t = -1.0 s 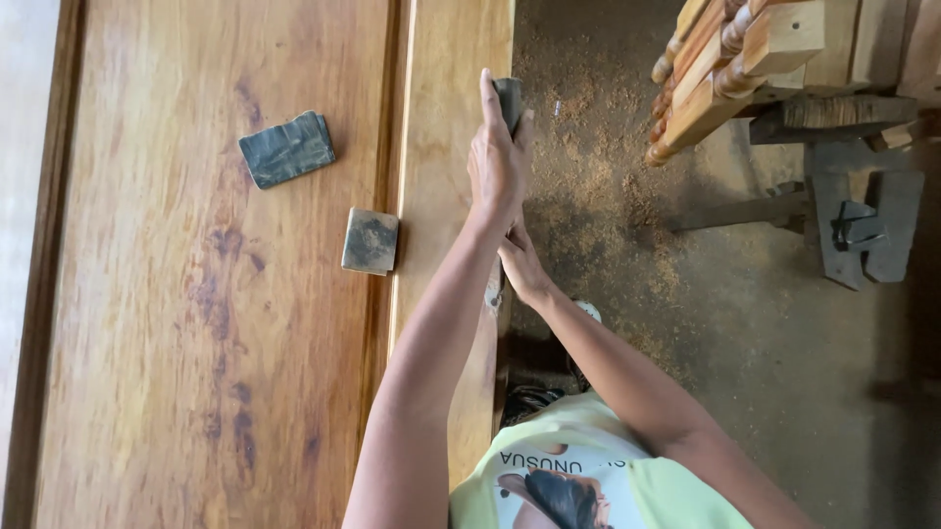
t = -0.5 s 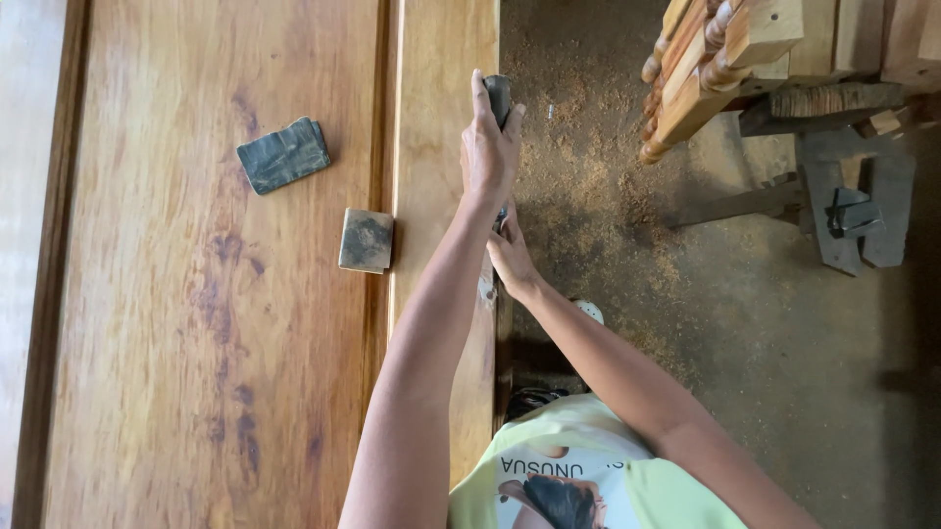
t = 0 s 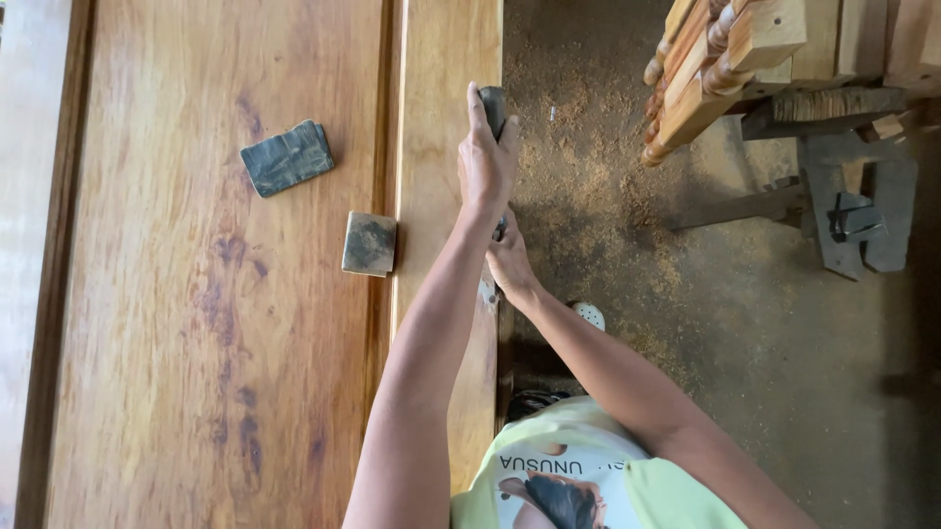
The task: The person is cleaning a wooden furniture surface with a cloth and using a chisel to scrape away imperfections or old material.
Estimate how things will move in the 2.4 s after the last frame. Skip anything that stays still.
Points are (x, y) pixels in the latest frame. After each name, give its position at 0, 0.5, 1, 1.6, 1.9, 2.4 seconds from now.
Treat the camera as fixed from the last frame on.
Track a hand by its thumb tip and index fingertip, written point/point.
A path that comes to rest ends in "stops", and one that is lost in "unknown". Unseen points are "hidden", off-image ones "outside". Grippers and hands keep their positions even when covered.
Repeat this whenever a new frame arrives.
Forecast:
left hand: (511, 121)/(463, 84) (522, 107)/(470, 65) (521, 110)/(475, 65) (505, 115)/(464, 76) (502, 112)/(460, 77) (512, 105)/(460, 66)
right hand: (467, 230)/(491, 198) (479, 227)/(492, 191) (476, 225)/(483, 199) (466, 234)/(470, 226) (467, 235)/(470, 224) (479, 229)/(477, 201)

